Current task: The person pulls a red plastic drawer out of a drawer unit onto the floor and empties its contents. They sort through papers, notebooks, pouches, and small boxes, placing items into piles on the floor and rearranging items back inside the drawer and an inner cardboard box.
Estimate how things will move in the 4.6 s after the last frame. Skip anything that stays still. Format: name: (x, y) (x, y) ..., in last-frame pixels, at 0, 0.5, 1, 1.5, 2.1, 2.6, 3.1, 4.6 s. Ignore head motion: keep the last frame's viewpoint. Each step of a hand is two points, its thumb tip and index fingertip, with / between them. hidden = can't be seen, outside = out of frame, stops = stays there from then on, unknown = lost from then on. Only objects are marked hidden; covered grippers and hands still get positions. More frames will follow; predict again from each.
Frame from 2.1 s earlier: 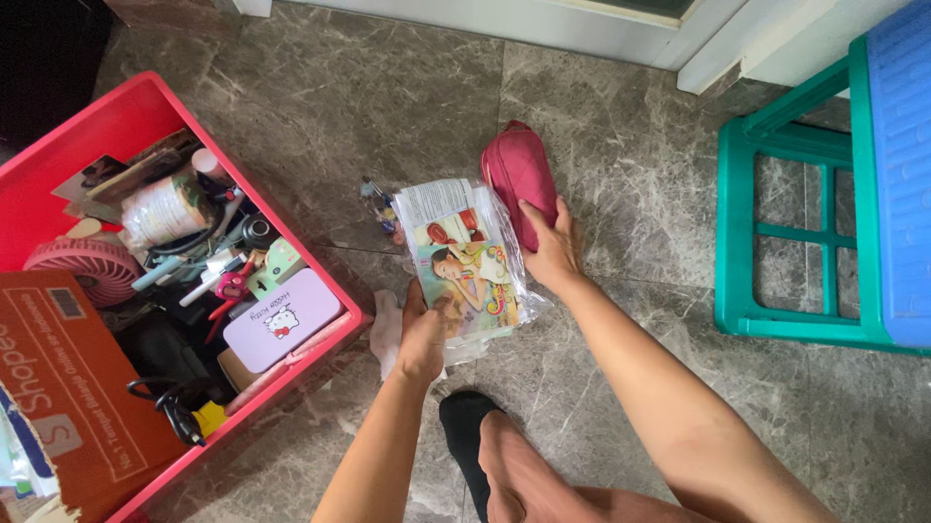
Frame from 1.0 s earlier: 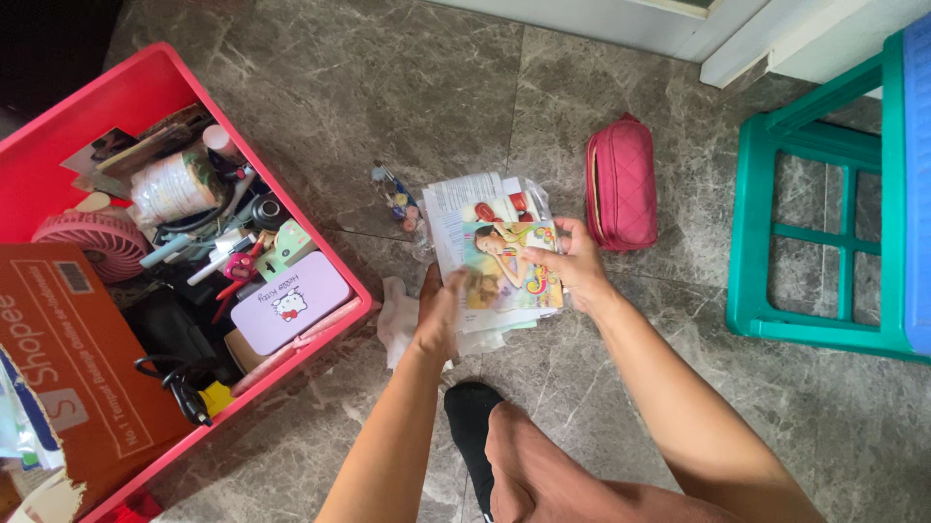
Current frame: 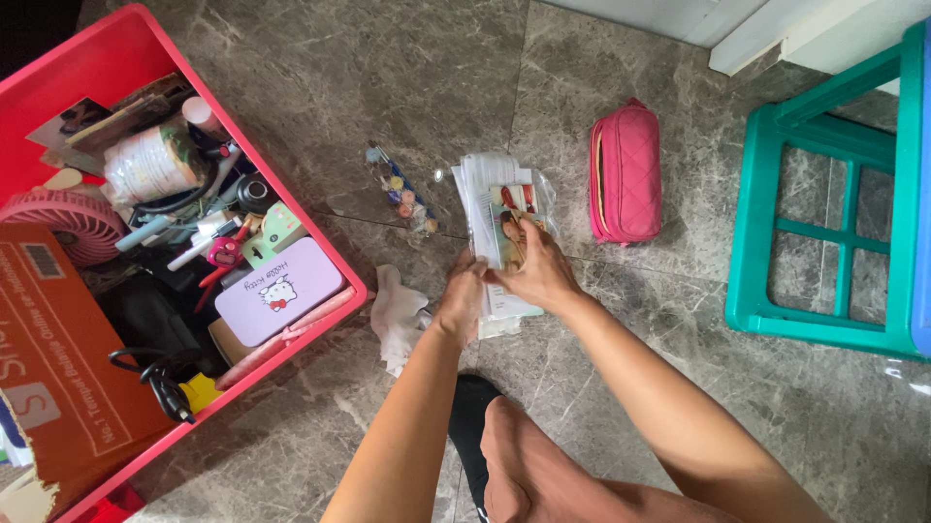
stack of photos and papers in plastic: (503, 237) (522, 230) (509, 226) (530, 206) (512, 213) (507, 191) stops
frosted Umama Scarf bag: hidden (476, 299) (469, 197) (478, 240) (438, 239) (487, 227) (505, 217) (384, 175)
pale green booklet: hidden hidden hidden (507, 228) (485, 285) hidden hidden hidden
left hand: (485, 252)/(499, 237) (471, 256)/(481, 231) (493, 253)/(491, 231) (484, 267)/(483, 229) (439, 259)/(443, 231) (477, 252)/(473, 234) (458, 258)/(465, 230) outside/(6, 263)
right hand: (481, 275)/(527, 212) (577, 224)/(564, 195) (521, 241)/(532, 205) (546, 220)/(547, 199) (480, 266)/(490, 221) (493, 235)/(497, 222) (522, 209)/(539, 171) (20, 279)/(61, 200)

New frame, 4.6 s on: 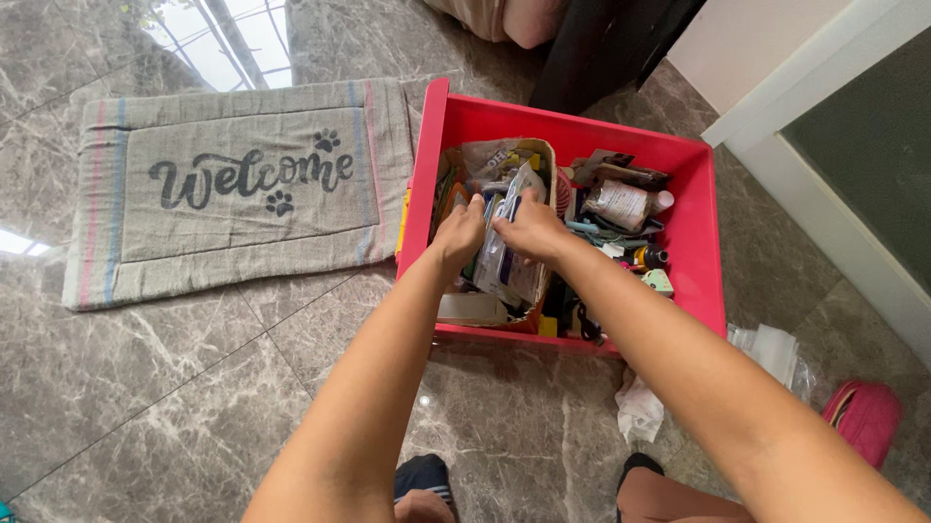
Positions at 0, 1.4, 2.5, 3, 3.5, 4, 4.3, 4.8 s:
gold booklet: hidden hidden (542, 228) (529, 227) (625, 215) (930, 350) (895, 421) (829, 435)
green-bordered certificates: hidden hidden hidden (543, 157) (595, 123) (801, 220) (756, 324) (707, 352)
left hand: (483, 183)/(472, 202) (489, 196)/(487, 205) (497, 196)/(494, 214) (503, 199)/(514, 211) (579, 190)/(580, 187) (746, 278)/(781, 309) (739, 363)/(762, 390) (707, 397)/(710, 402)
right hand: (493, 222)/(532, 200) (540, 245)/(552, 187) (534, 249)/(553, 198) (531, 222)/(553, 170) (617, 225)/(619, 171) (798, 331)/(788, 282) (759, 402)/(753, 380) (746, 427)/(744, 422)

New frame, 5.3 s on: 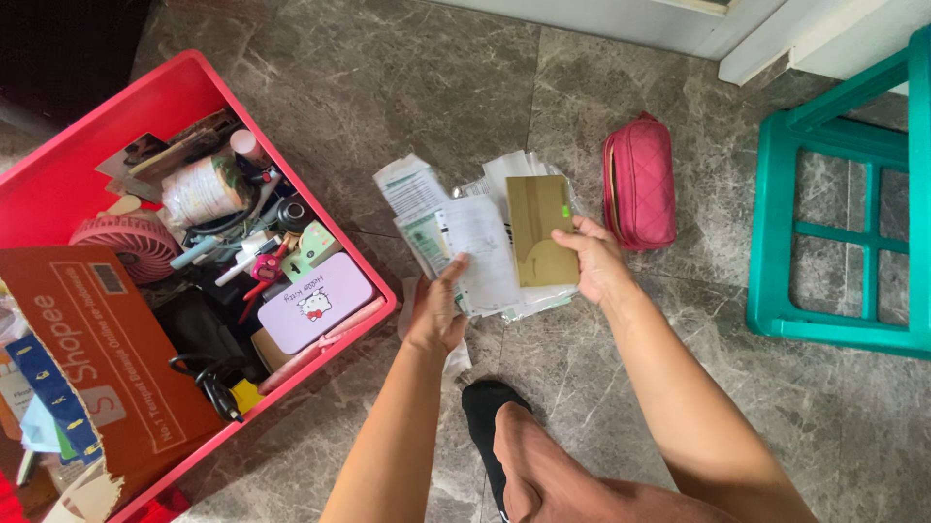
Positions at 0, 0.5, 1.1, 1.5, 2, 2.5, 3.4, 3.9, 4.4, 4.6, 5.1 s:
gold booklet: (543, 230) (590, 236) (561, 217) (607, 219) (582, 224) stops
white punched note sheet: (482, 253) (487, 259) (484, 263) (497, 265) (496, 261) (501, 246) (543, 221) (499, 246) (502, 222) (502, 222) hidden
green-bordered certificates: (419, 215) (422, 222) (418, 225) (431, 222) (429, 221) (426, 219) (412, 242) (425, 253) (453, 237) (461, 234) (481, 226)
left hand: (466, 258)/(464, 250) (470, 266)/(471, 264) (462, 270)/(459, 257) (476, 270)/(478, 262) (475, 267)/(477, 257) (469, 258)/(477, 247) (445, 273)/(444, 260) (449, 282)/(455, 266) (433, 243)/(475, 237) (441, 245)/(477, 239) (456, 260)/(473, 253)
right hand: (556, 231)/(554, 216) (591, 228)/(588, 221) (552, 217)/(547, 205) (602, 215)/(601, 204) (562, 216)/(567, 208) (525, 243)/(528, 244) (561, 226)/(561, 214) (505, 249)/(517, 221) (480, 273)/(489, 251) (490, 262)/(498, 250) (519, 235)/(524, 233)

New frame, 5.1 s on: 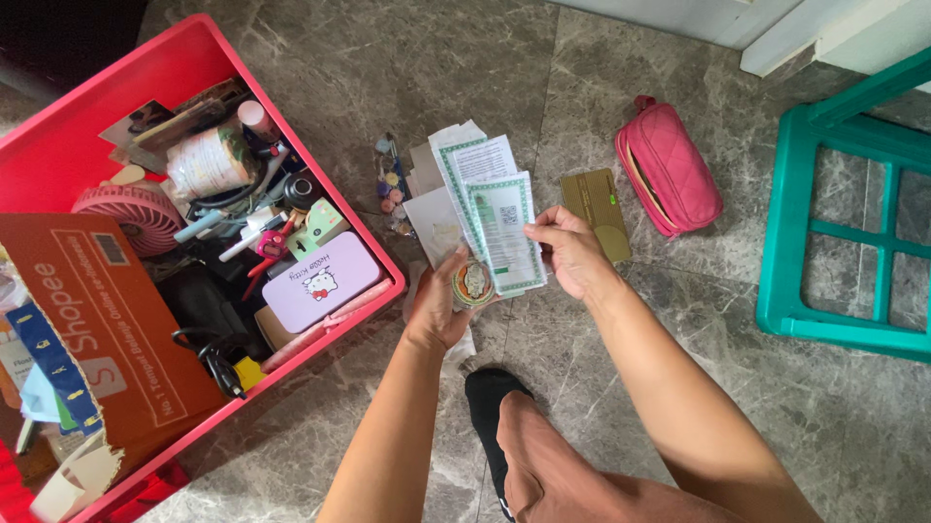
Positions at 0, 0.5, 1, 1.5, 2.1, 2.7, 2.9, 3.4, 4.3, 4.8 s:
stack of photos and papers in plastic: (480, 218) (480, 218) (480, 218) (480, 218) (480, 218) (480, 218) (480, 218) (456, 215) (459, 204) (459, 197)
frosted Umama Scarf bag: (426, 170) (426, 170) (426, 170) (426, 170) (426, 170) (426, 170) (426, 170) (477, 181) (483, 165) (490, 158)
green-bordered certificates: (490, 214) (503, 221) (494, 199) (494, 199) (494, 199) (494, 199) (494, 199) (508, 185) (515, 170) (515, 169)
packet of round stickers: (471, 282) (463, 278) (483, 255) (526, 230) (487, 252) (487, 252) (484, 256) hidden hidden hidden
white card with colorful print: (433, 222) (438, 222) (451, 214) (449, 233) (558, 215) (594, 215) stops
left hand: (464, 248)/(481, 242) (433, 247)/(458, 239) (446, 239)/(473, 227) (455, 264)/(448, 229) (492, 267)/(487, 245) (433, 257)/(429, 245) (433, 241)/(446, 245) (435, 229)/(456, 236) (424, 227)/(463, 229) (481, 232)/(480, 228)
right hand: (528, 225)/(534, 222) (529, 230)/(538, 221) (466, 282)/(482, 218) (504, 237)/(530, 207) (577, 230)/(577, 206) (567, 225)/(579, 196) (474, 273)/(488, 227) (511, 246)/(523, 216) (503, 238)/(520, 209) (512, 236)/(529, 206)

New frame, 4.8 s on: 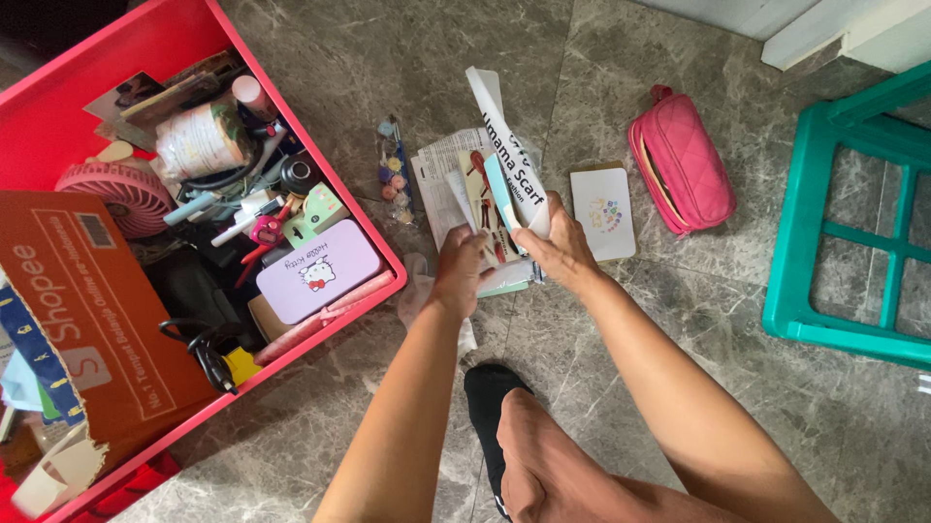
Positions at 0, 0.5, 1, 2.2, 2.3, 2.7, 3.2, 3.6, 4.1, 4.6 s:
stack of photos and papers in plastic: (480, 208) (477, 204) (492, 173) (481, 168) (473, 166) (501, 172) (509, 169) (504, 135) (496, 114) (496, 114)
frosted Umama Scarf bag: (509, 160) (503, 163) (515, 147) (492, 150) (478, 151) (468, 141) (466, 148) (467, 105) (456, 66) (456, 66)
green-bordered certificates: (524, 164) (525, 163) hidden (514, 156) (510, 159) (518, 159) (524, 149) (522, 113) (517, 101) (517, 101)
pale green booklet: (503, 289) (503, 289) (503, 289) (440, 160) (428, 148) (436, 155) (426, 147) (415, 93) stops
left hand: (485, 226)/(484, 221) (480, 226)/(468, 201) (490, 184)/(507, 176) (447, 221)/(435, 189) (446, 215)/(431, 175) (458, 205)/(462, 177) (451, 193)/(456, 194) (481, 171)/(449, 156) (360, 153)/(309, 72) outside
right hand: (517, 232)/(535, 201) (511, 232)/(531, 198) (511, 219)/(529, 188) (491, 228)/(523, 187) (474, 230)/(509, 192) (463, 221)/(494, 169) (485, 262)/(520, 173) (481, 209)/(507, 132) (368, 157)/(314, 62) (13, 277)/outside

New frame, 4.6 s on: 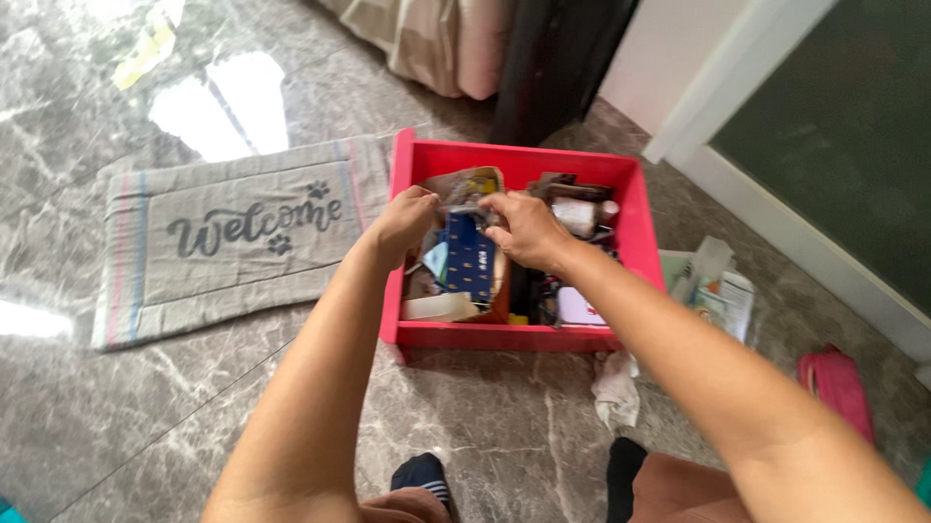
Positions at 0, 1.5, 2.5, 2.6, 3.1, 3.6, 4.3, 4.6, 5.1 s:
navy Tahapan BCA passbook: (467, 257) (483, 250) (487, 242) (488, 240) (510, 206) (694, 202) (762, 415) (735, 427) (784, 412)
blue Mandiri passbook: hidden (462, 251) (465, 242) (466, 240) (444, 224) (612, 201) (690, 357) (693, 374) (740, 390)
bunch of lime green and navy passbooks: hidden (454, 256) (454, 241) (455, 241) (428, 216) (573, 190) (665, 340) (672, 352) (708, 371)
left hand: (443, 190)/(450, 198) (465, 237)/(471, 247) (476, 265)/(456, 252) (471, 262)/(460, 249) (423, 219)/(413, 196) (580, 219)/(574, 190) (669, 372)/(660, 350) (672, 388)/(663, 370) (712, 398)/(701, 376)
right hand: (487, 233)/(481, 204) (489, 265)/(496, 243) (511, 243)/(501, 222) (510, 242)/(501, 223) (540, 224)/(539, 193) (736, 234)/(731, 214) (779, 437)/(778, 416) (758, 451)/(769, 440) (746, 411)/(744, 414)

